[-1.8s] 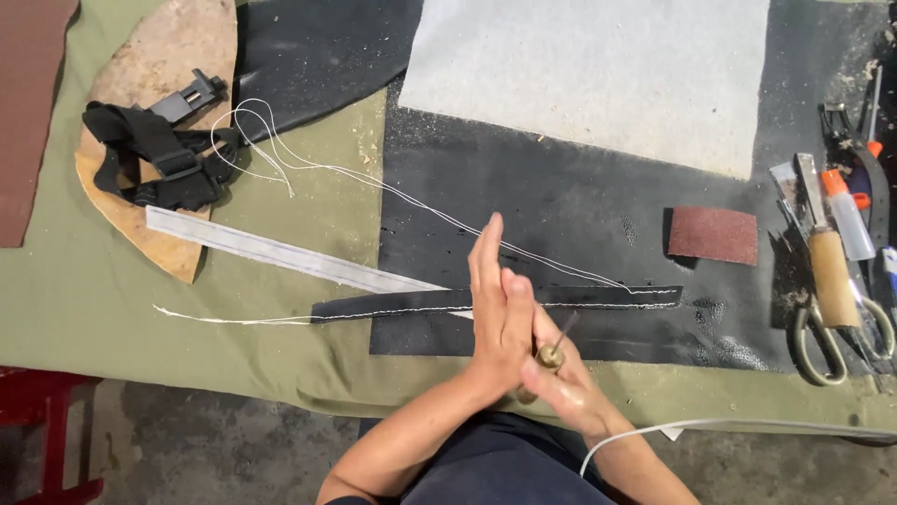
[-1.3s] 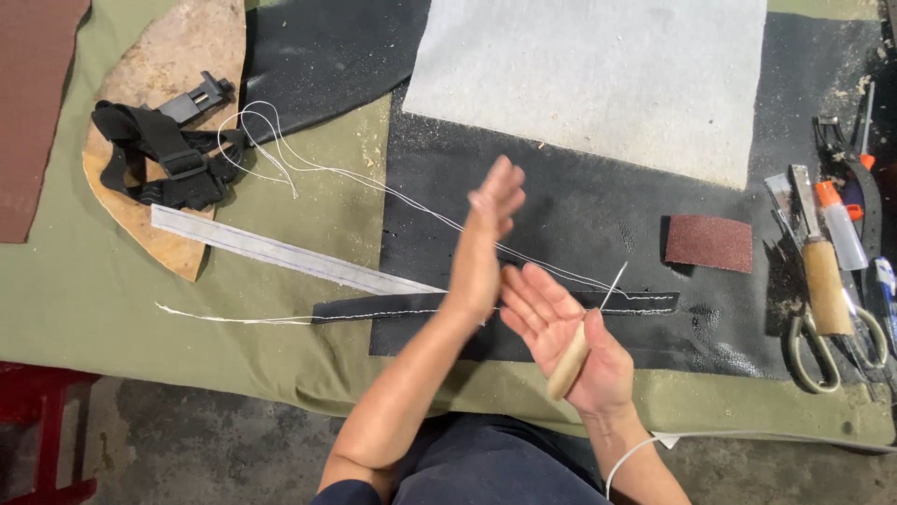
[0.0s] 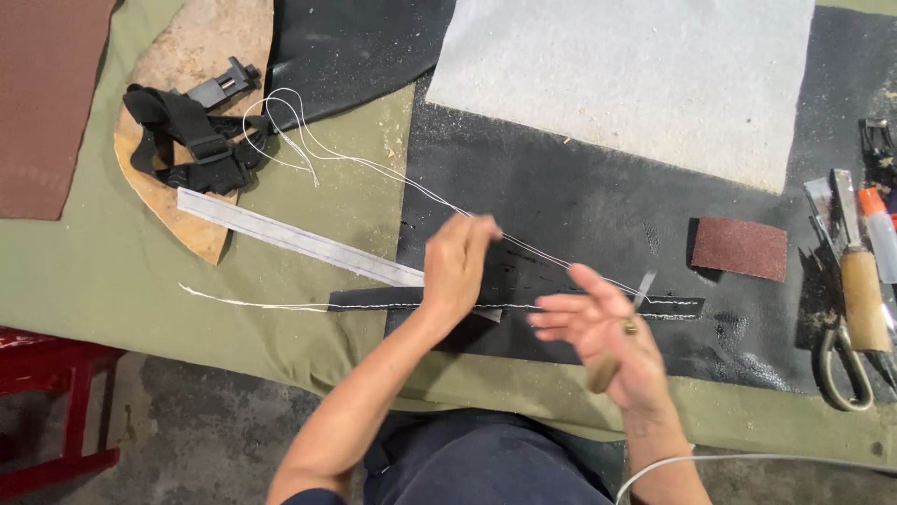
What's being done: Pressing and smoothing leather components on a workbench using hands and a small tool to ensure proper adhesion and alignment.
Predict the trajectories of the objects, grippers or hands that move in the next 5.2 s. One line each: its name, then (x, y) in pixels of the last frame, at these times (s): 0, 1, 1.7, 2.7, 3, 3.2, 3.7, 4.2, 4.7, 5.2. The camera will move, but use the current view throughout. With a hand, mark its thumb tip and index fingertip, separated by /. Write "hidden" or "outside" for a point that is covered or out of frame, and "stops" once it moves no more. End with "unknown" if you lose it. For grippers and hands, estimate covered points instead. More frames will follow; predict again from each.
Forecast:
wooden-handled awl: (615, 352) (685, 379) (655, 379) (649, 376) (646, 379) (643, 376) (616, 371) (566, 344) (549, 367) (578, 364)
left hand: (490, 224)/(498, 239) (534, 322)/(526, 250) (430, 265)/(404, 209) (401, 258)/(373, 199) (418, 274)/(375, 216) (408, 257)/(370, 206) (421, 265)/(429, 260) (529, 315)/(560, 285) (526, 272)/(541, 281) (567, 295)/(569, 257)
right hand: (620, 326)/(575, 266) (699, 347)/(667, 304) (661, 348)/(630, 311) (656, 345)/(625, 310) (653, 345)/(623, 311) (651, 342)/(621, 309) (580, 355)/(577, 349) (576, 290)/(534, 317) (567, 331)/(513, 279) (614, 326)/(535, 282)

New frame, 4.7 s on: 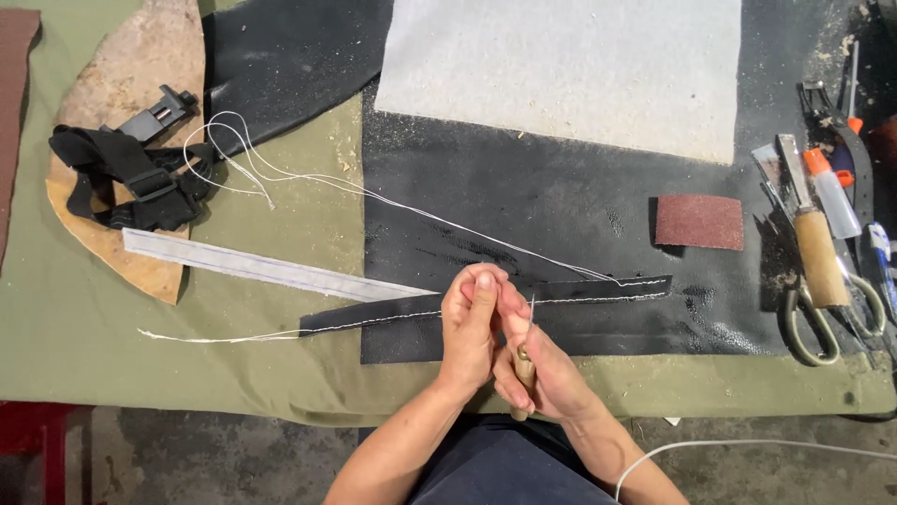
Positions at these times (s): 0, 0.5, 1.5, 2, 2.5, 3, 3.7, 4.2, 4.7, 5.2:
wooden-handled awl: (523, 366) (551, 358) (552, 379) (568, 361) (542, 377) (521, 368) (525, 367) (504, 383) (544, 333) (515, 324)
left hand: (488, 275)/(505, 281) (531, 292)/(530, 253) (495, 292)/(512, 285) (517, 297)/(525, 256) (457, 259)/(478, 278) (503, 302)/(500, 263) (505, 296)/(508, 265) (362, 244)/(373, 241) (508, 326)/(528, 280) (464, 329)/(460, 248)
right hand: (534, 329)/(480, 281) (580, 317)/(501, 282) (564, 339)/(542, 290) (587, 323)/(574, 268) (541, 348)/(524, 299) (529, 339)/(538, 284) (529, 334)/(544, 275) (471, 385)/(458, 325) (514, 313)/(521, 341) (505, 316)/(493, 285)

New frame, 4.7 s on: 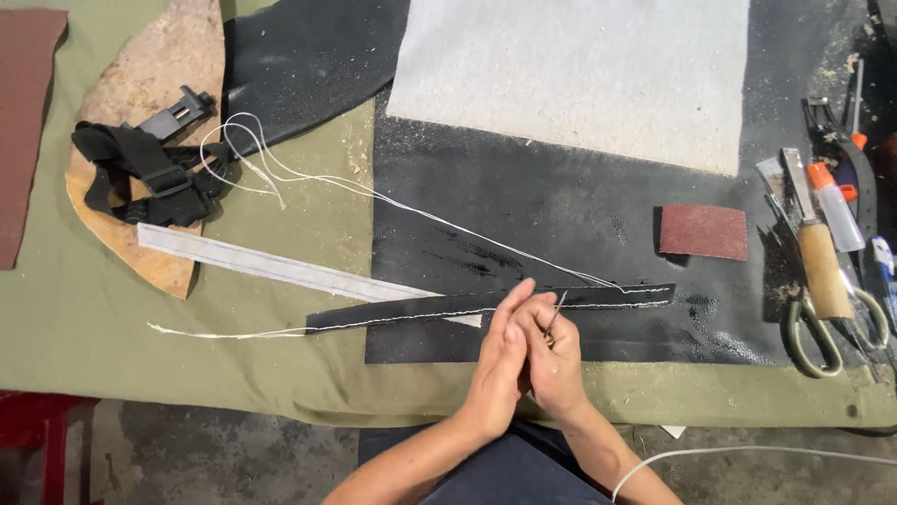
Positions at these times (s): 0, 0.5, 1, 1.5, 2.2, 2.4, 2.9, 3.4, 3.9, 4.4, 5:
wooden-handled awl: (548, 337) (520, 326) (609, 315) (687, 305) (691, 301) (690, 300) (676, 264) (648, 292) (618, 322) (636, 320) (638, 319)
black leather strip with white stitching: (491, 302) (491, 302) (491, 302) (493, 295) (501, 297) (498, 294) (494, 271) stops
left hand: (513, 327)/(533, 284) (471, 326)/(467, 250) (386, 283)/(435, 221) (348, 306)/(366, 303) (423, 323)/(440, 282) (425, 323)/(439, 276) (417, 269)/(431, 242) (533, 324)/(543, 286) (595, 323)/(600, 286) (621, 346)/(609, 287) (549, 339)/(517, 272)
right hand: (518, 316)/(525, 344) (510, 318)/(499, 287) (462, 369)/(446, 314) (662, 281)/(657, 319) (649, 304)/(654, 294) (648, 302)/(659, 303) (640, 293)/(668, 287) (628, 319)/(631, 291) (637, 334)/(620, 293) (653, 333)/(638, 291) (642, 331)/(639, 294)

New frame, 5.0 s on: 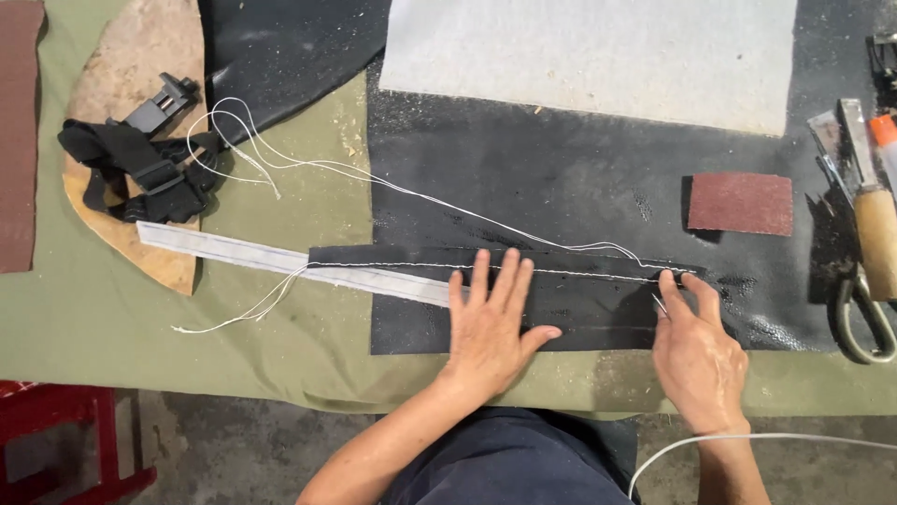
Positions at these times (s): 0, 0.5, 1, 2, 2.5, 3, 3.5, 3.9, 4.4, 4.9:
wooden-handled awl: (662, 306) (666, 304) (669, 305) (676, 299) (675, 301) (678, 303) (678, 306) (680, 306) (674, 307) (598, 305)
leather strip with white backing: (306, 265) (306, 265) (306, 265) (319, 264) (316, 270) (63, 212) (108, 178) stops
left hand: (562, 331)/(527, 260) (498, 317)/(463, 255) (431, 315)/(393, 255) (213, 240)/(144, 230) (166, 246)/(129, 229) outside (416, 279)/(402, 244) (425, 322)/(393, 255) (538, 342)/(502, 260) (586, 348)/(550, 264)
right hand: (666, 319)/(664, 278) (663, 316)/(665, 278) (664, 313)/(667, 279) (667, 310)/(675, 274) (666, 311)/(672, 277) (668, 314)/(676, 278) (667, 316)/(673, 280) (667, 317)/(673, 280) (665, 312)/(667, 277) (594, 310)/(592, 273)

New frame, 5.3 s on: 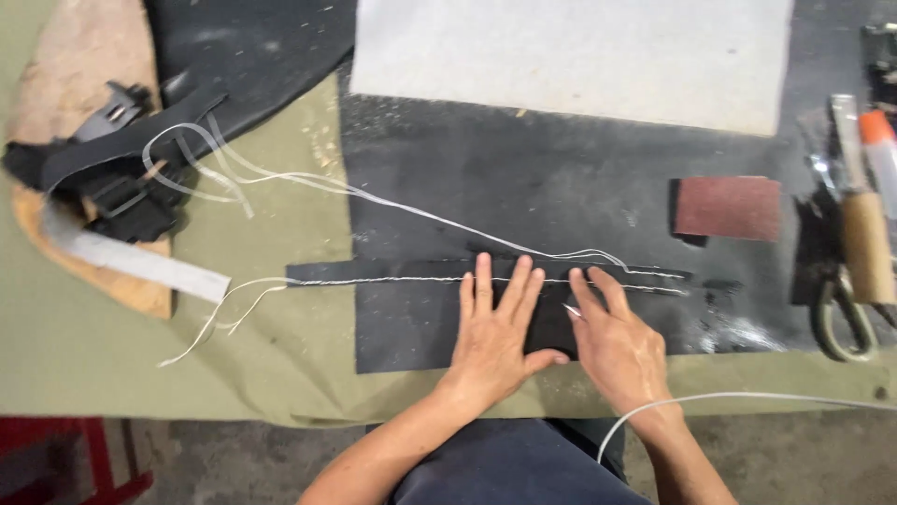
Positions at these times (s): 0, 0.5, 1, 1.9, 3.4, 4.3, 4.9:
wooden-handled awl: (573, 311) (595, 315) (630, 317) (665, 315) (703, 324) (601, 351) (520, 372)
left hand: (568, 365)/(538, 271) (536, 351)/(501, 272) (610, 351)/(594, 277) (613, 357)/(593, 279) (367, 318)/(340, 282) (427, 306)/(499, 232) (404, 394)/(455, 238)
right hand: (576, 319)/(571, 275) (595, 316)/(594, 279) (629, 318)/(628, 282) (662, 320)/(667, 283) (686, 314)/(677, 296) (482, 349)/(490, 359) (482, 354)/(481, 357)

